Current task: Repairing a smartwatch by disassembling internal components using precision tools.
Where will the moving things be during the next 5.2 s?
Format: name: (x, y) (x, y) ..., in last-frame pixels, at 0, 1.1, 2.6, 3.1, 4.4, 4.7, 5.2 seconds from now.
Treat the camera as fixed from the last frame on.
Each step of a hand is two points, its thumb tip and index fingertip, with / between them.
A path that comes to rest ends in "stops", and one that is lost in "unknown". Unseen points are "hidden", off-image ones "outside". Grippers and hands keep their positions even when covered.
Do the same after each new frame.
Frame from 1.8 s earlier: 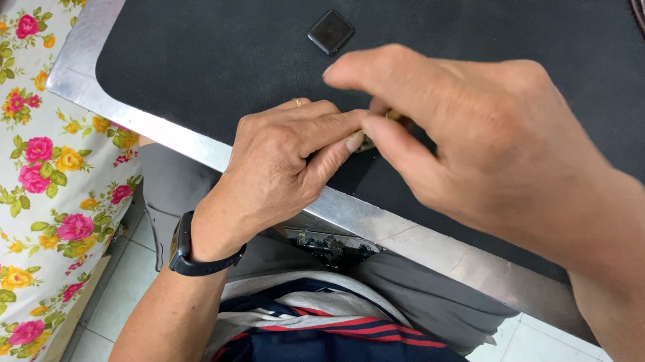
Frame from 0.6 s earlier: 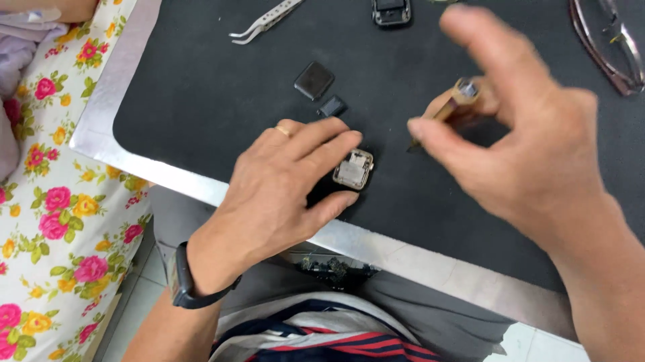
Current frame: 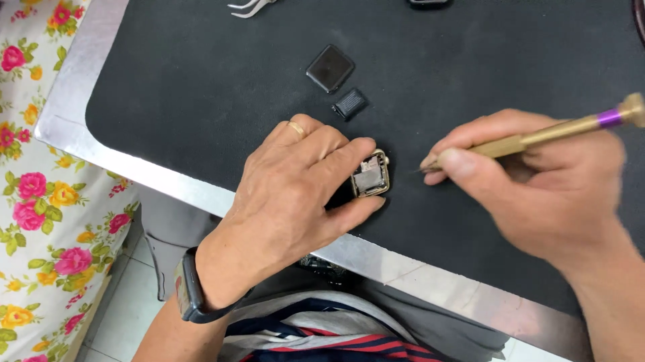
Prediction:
gold precision screwdriver with purple band: (529, 140) (486, 161) (484, 162) (490, 157) (500, 154) (499, 161) (481, 182)
left hand: (377, 185)/(371, 145) (380, 174)/(369, 156) (381, 174)/(374, 151) (381, 174)/(375, 151) (386, 186)/(384, 146) (388, 192)/(387, 147) (378, 188)/(387, 143)
right hand: (443, 145)/(440, 156) (413, 157)/(411, 153) (411, 156)/(406, 157) (412, 153)/(412, 166) (419, 158)/(420, 169) (418, 163)/(419, 174) (404, 178)/(409, 191)

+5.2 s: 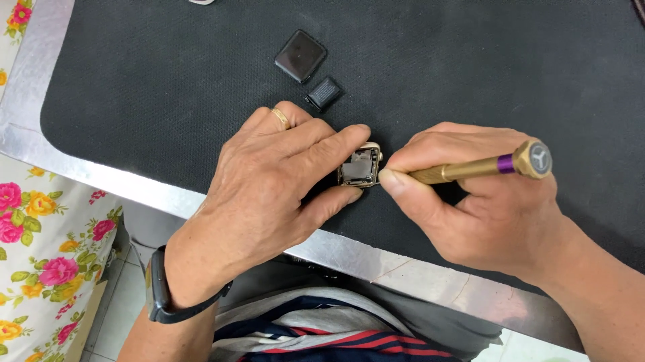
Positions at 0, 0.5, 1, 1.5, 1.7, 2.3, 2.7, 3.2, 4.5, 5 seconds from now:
gold precision screwdriver with purple band: (468, 170) (454, 169) (461, 165) (453, 159) (447, 167) (458, 160) (460, 159) (459, 165) (464, 149) (459, 167)
open gold smartwatch case: (359, 166) (357, 168) (355, 172) (353, 179) (349, 180) (342, 179) stops
left hand: (361, 181)/(367, 132) (360, 181)/(362, 134) (347, 161)/(365, 150) (351, 206)/(373, 162) (360, 201)/(360, 164) (355, 204)/(343, 150) stops
right hand: (386, 169)/(393, 183) (379, 170)/(386, 178) (392, 164)/(396, 177) (385, 168)/(391, 181) (378, 176)/(384, 187) (383, 164)/(385, 181) (388, 157)/(388, 174) (387, 162)/(387, 174) (395, 147)/(392, 175) (387, 158)/(389, 171)

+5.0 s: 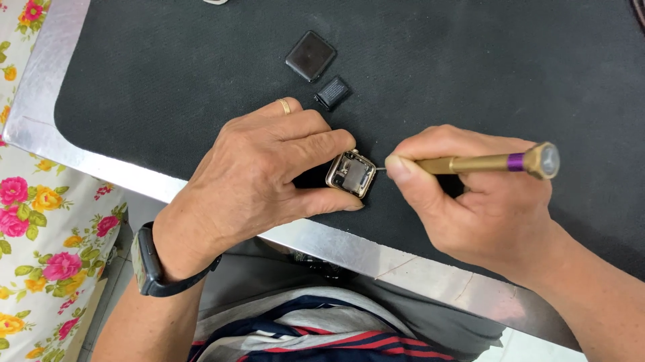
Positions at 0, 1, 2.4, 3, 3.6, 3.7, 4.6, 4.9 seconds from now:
gold precision screwdriver with purple band: (468, 164) (461, 172) (449, 187) (472, 167) (453, 183) (463, 164) (459, 171) (464, 169)
right hand: (396, 154)/(398, 167) (388, 168)/(390, 182) (378, 182)/(378, 186) (397, 163)/(396, 184) (383, 175)/(383, 188) (388, 167)/(386, 184) (384, 173)/(388, 183) (389, 164)/(388, 180)

